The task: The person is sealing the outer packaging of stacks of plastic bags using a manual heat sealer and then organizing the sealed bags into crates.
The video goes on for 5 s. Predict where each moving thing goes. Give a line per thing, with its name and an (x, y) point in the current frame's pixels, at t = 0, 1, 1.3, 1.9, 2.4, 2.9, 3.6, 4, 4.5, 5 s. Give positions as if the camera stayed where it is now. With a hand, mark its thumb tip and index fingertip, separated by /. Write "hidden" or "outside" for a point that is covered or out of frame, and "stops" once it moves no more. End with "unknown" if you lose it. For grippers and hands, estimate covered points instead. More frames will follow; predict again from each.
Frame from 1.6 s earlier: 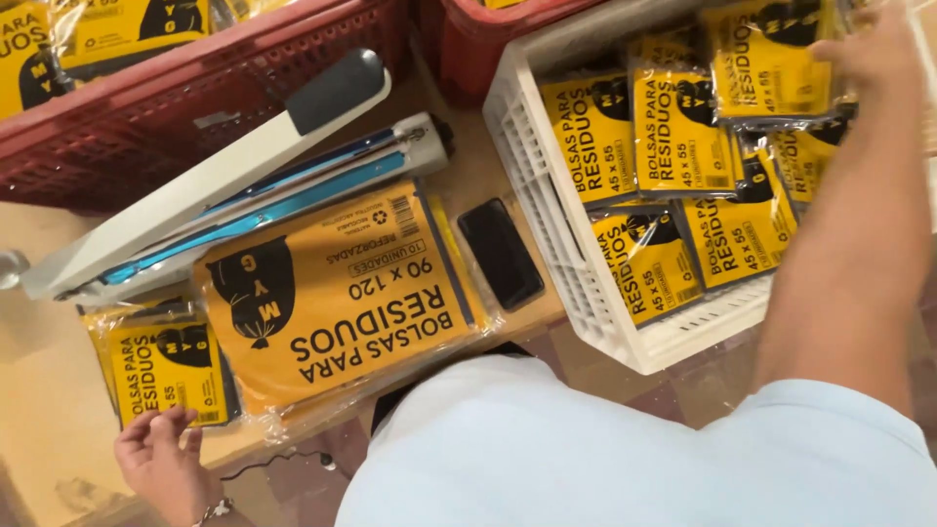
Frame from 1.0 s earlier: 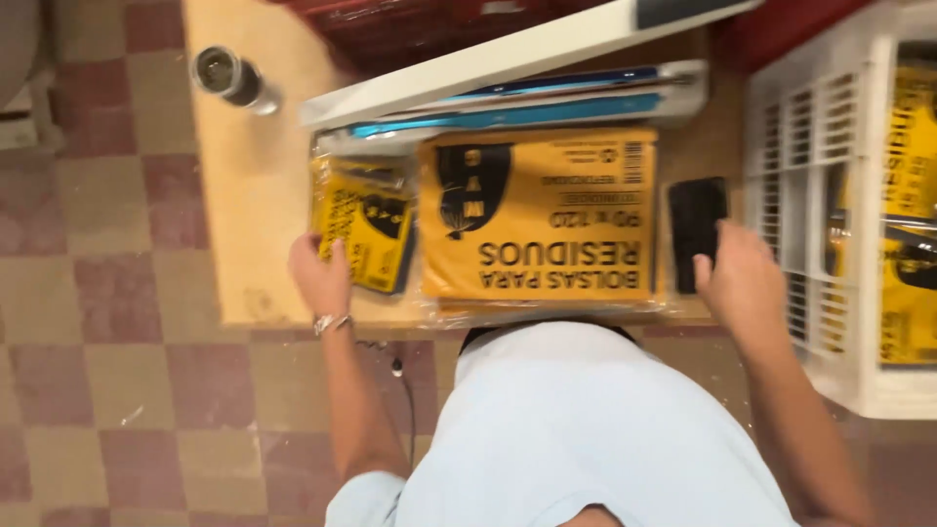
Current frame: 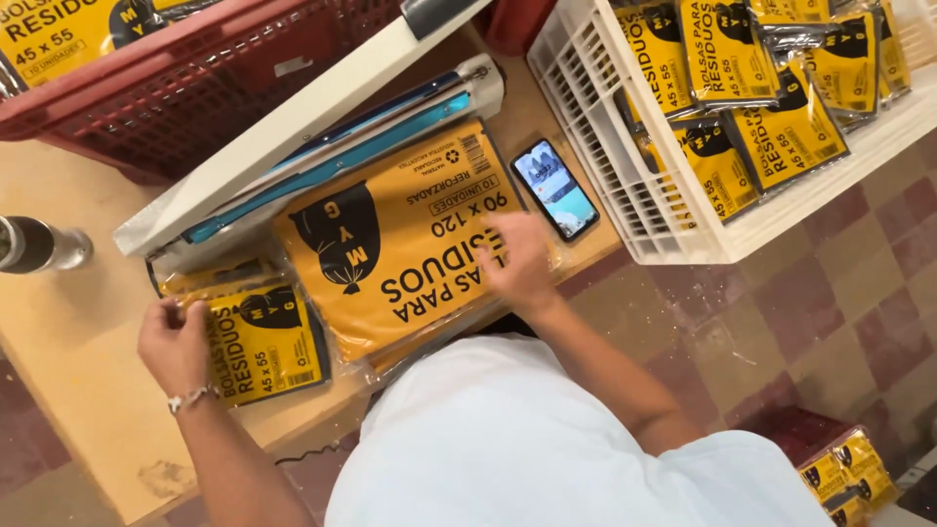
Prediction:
heat sealer lever with black grip: (307, 117) (307, 117) (307, 117) (307, 117) (307, 117) (307, 117) (307, 117) (307, 117) (307, 117) (332, 124)
yellow 45x55 bag pack: (263, 343) (433, 263) (385, 263) (328, 232) (314, 228) (309, 234) (315, 233) (313, 236) (313, 235) (319, 230)
yellow 45x55 bag pack: hidden (447, 257) (448, 220) (426, 178) (425, 174) (424, 172) (423, 175) (416, 176) (406, 171) (419, 173)
left hand: (201, 303)/(187, 302) (368, 253)/(365, 256) (308, 232)/(308, 235) (265, 235)/(250, 245) (250, 232)/(239, 218) (249, 226)/(228, 232) (251, 225)/(238, 232) stops
right hand: (480, 242)/(482, 219) (449, 184)/(442, 207) (453, 156)/(450, 158) (451, 122)/(459, 91) (450, 115)/(453, 85) (445, 107)/(442, 109) (441, 111)/(435, 106) (407, 160)/(405, 137) (378, 173)/(373, 141) (392, 74)/(426, 63)

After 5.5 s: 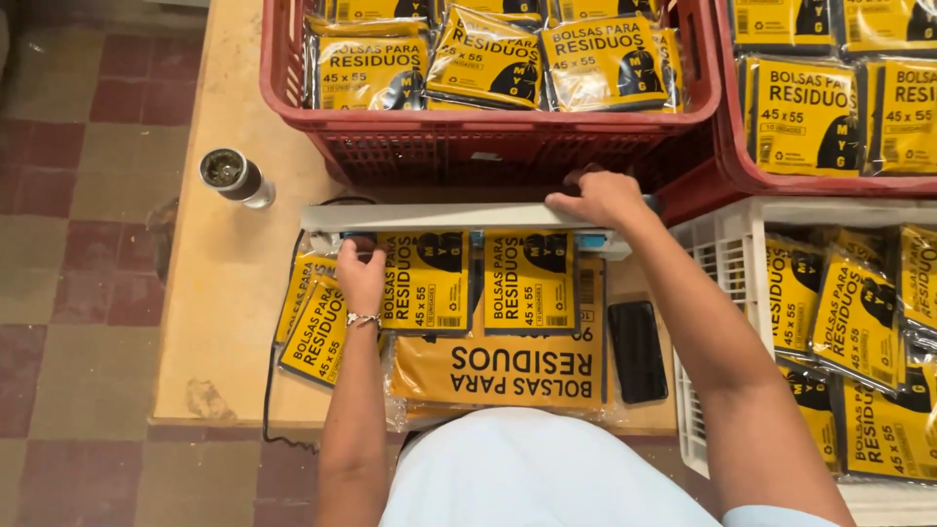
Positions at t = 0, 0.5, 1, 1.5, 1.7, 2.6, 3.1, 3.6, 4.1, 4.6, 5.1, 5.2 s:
heat sealer lever with black grip: (471, 215) (469, 218) (475, 216) (473, 219) (472, 218) (494, 205) stops
yellow 45x55 bag pack: (425, 280) (422, 283) (421, 280) (420, 280) (417, 277) (418, 279) (420, 323) (461, 384) (490, 370) (598, 406) hidden hidden
yellow 45x55 bag pack: (529, 280) (529, 280) (529, 280) (529, 280) (529, 280) (525, 286) (524, 284) (546, 357) (491, 354) (551, 374) hidden hidden
yellow 45x55 bag pack: (319, 332) (319, 332) (319, 332) (319, 332) (319, 332) (319, 332) (319, 332) (319, 332) (319, 332) (319, 332) (337, 334) (339, 333)
left hand: (380, 248)/(373, 246) (377, 247)/(356, 243) (392, 261)/(374, 258) (392, 270)/(379, 263) (391, 273)/(385, 269) (392, 277)/(384, 262) (394, 323)/(396, 312) (500, 348)/(492, 329) (463, 319)/(456, 309) (547, 388)/(550, 388) (333, 320)/(291, 307) (344, 319)/(293, 300)
right hand: (549, 201)/(570, 185) (538, 204)/(561, 193) (526, 214)/(559, 193) (524, 211)/(558, 195) (522, 210)/(558, 198) (565, 234)/(572, 245) (560, 284)/(575, 273) (584, 367)/(585, 343) (519, 354)/(528, 332) (621, 415)/(630, 390) (763, 317)/(740, 305) (752, 332)/(736, 321)

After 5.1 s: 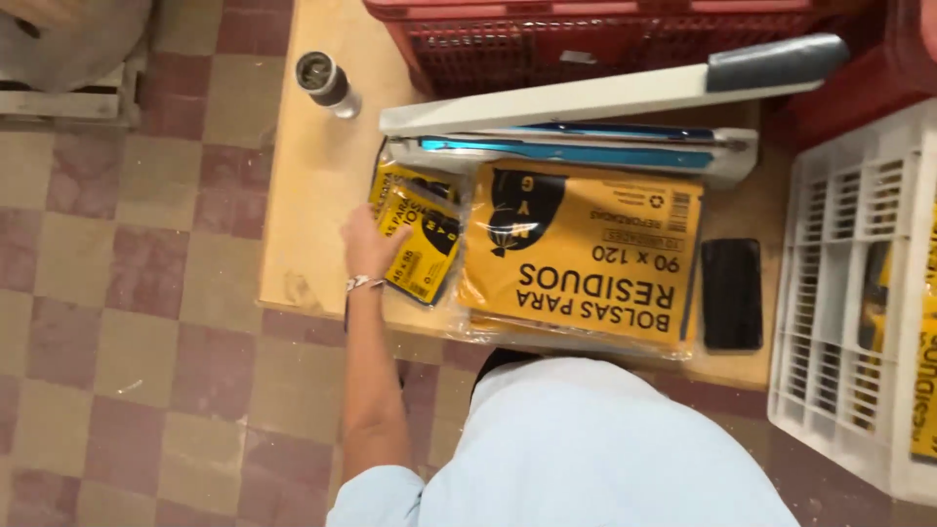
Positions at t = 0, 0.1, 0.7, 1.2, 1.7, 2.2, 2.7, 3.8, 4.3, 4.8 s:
heat sealer lever with black grip: (608, 95) (608, 95) (608, 95) (608, 95) (608, 95) (608, 95) (608, 95) (547, 134) stops
yellow 45x55 bag pack: (417, 246) (419, 248) (425, 220) (507, 248) (497, 203) stops
yellow 45x55 bag pack: hidden hidden (429, 229) (578, 245) (617, 197) (608, 201) stops
left hand: (413, 227)/(376, 211) (424, 229)/(378, 208) (392, 223)/(379, 214) (472, 220)/(473, 213) (454, 168)/(459, 171) (456, 158)/(453, 161) (451, 156)/(446, 158) (454, 176)/(449, 179) (463, 179)/(458, 181) (468, 175)/(460, 175)
right hand: (928, 261)/(894, 246) (905, 282)/(883, 269) (503, 243)/(509, 199) (620, 215)/(610, 205) (659, 162)/(677, 150) (640, 179)/(674, 150) (647, 178)/(664, 159) (632, 115)/(654, 105) (621, 121)/(659, 110) (615, 126)/(658, 104)

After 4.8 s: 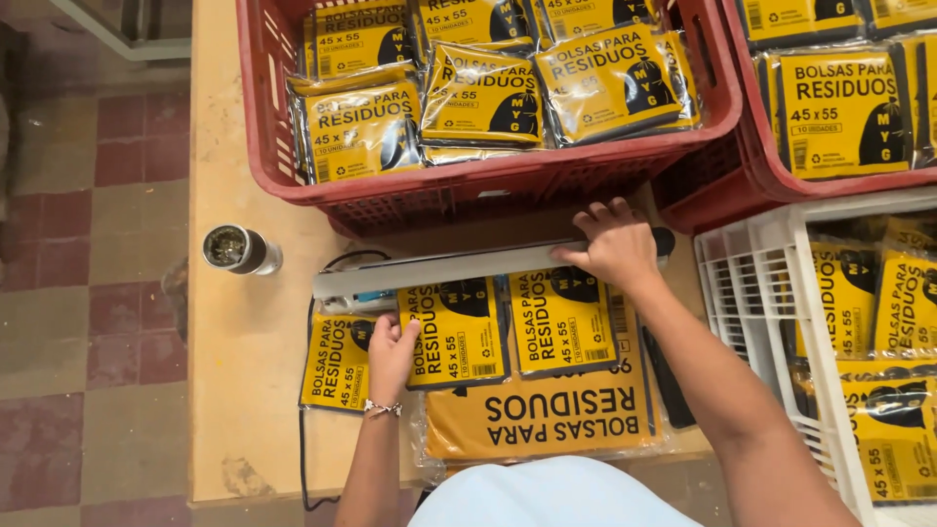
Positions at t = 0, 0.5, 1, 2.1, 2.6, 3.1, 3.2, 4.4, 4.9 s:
heat sealer lever with black grip: (492, 263) (487, 261) (497, 264) (529, 256) stops
yellow 45x55 bag pack: (451, 331) (450, 331) (454, 325) (631, 391) outside hidden hidden outside outside
yellow 45x55 bag pack: (561, 319) (561, 319) (561, 319) (657, 353) outside hidden hidden hidden hidden
stack of yellow bag packs: (608, 83) (608, 83) (608, 83) (608, 83) (608, 83) (608, 83) (608, 83) (614, 106) (624, 100)
left hand: (421, 323)/(410, 318) (423, 325)/(409, 320) (430, 325)/(401, 312) (564, 367)/(566, 344) (617, 408)/(612, 385) (343, 348)/(307, 338) (343, 347)/(309, 336) (648, 93)/(614, 61) (661, 82)/(618, 69)
right hand: (550, 251)/(582, 224) (549, 252)/(576, 222) (579, 225)/(583, 208) (738, 404)/(716, 383) outside (778, 340)/(796, 290) (763, 337)/(787, 284) (720, 22)/outside (875, 38)/(861, 15)

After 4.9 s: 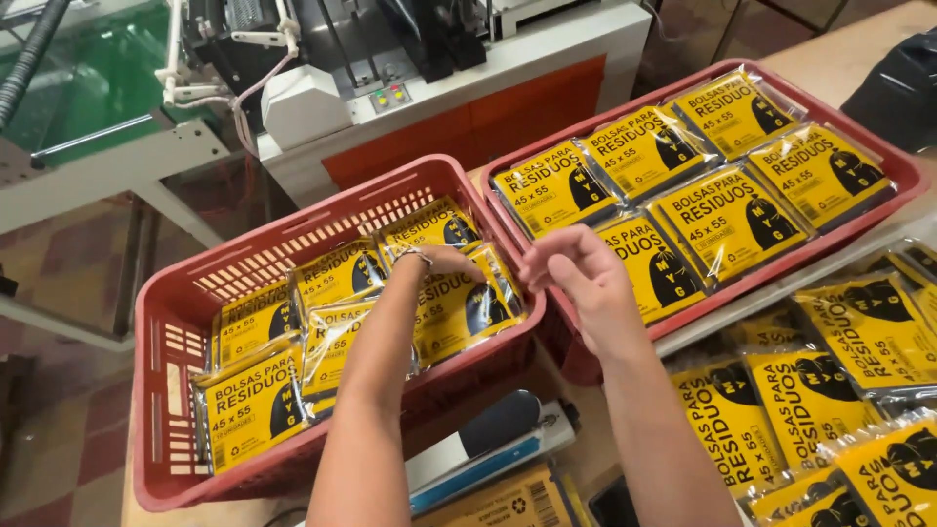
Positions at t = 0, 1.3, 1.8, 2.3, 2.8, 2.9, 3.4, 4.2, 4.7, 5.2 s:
stack of yellow bag packs: (461, 305) outside outside outside stops
stack of yellow bag packs: (340, 348) (340, 348) (340, 348) (340, 348) (350, 340) (343, 339) (333, 332) outside outside outside
left hand: (486, 281)/(464, 273) outside outside outside outside outside outside outside outside outside
right hand: (550, 256)/(536, 242) outside outside (356, 329)/(396, 318) (361, 332)/(388, 336) (353, 338)/(378, 343) (350, 332)/(375, 309) outside outside outside

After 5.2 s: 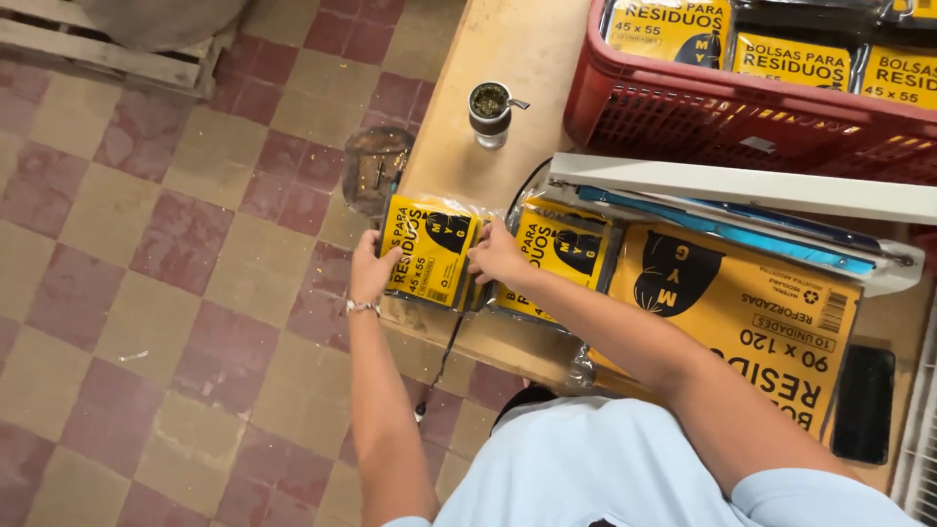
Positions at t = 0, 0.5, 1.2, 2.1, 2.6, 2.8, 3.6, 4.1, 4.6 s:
heat sealer lever with black grip: (783, 186) (783, 186) (783, 186) (783, 186) (783, 186) (783, 186) (791, 190) (736, 202) (718, 207)
stack of yellow bag packs: (427, 255) (448, 248) stops
yellow 45x55 bag pack: (427, 250) (495, 265) (678, 335) (639, 259) (635, 254) (635, 254) (658, 250) stops
yellow 45x55 bag pack: hidden (510, 275) (848, 382) (769, 286) (779, 279) (778, 280) (793, 280) (775, 282) (785, 282)
left hand: (403, 252)/(393, 244) (461, 284)/(439, 279) (654, 328)/(658, 317) (608, 213)/(607, 213) (602, 211)/(605, 213) (604, 211)/(604, 212) (743, 290)/(725, 244) (774, 343)/(771, 284) (780, 341)/(770, 284)
right hand: (470, 251)/(481, 233) (563, 238)/(551, 212) outside (852, 250)/(840, 245) (745, 277)/(775, 242) (726, 283)/(761, 237) (882, 168)/(915, 181) (834, 197)/(838, 200) (806, 208)/(817, 205)

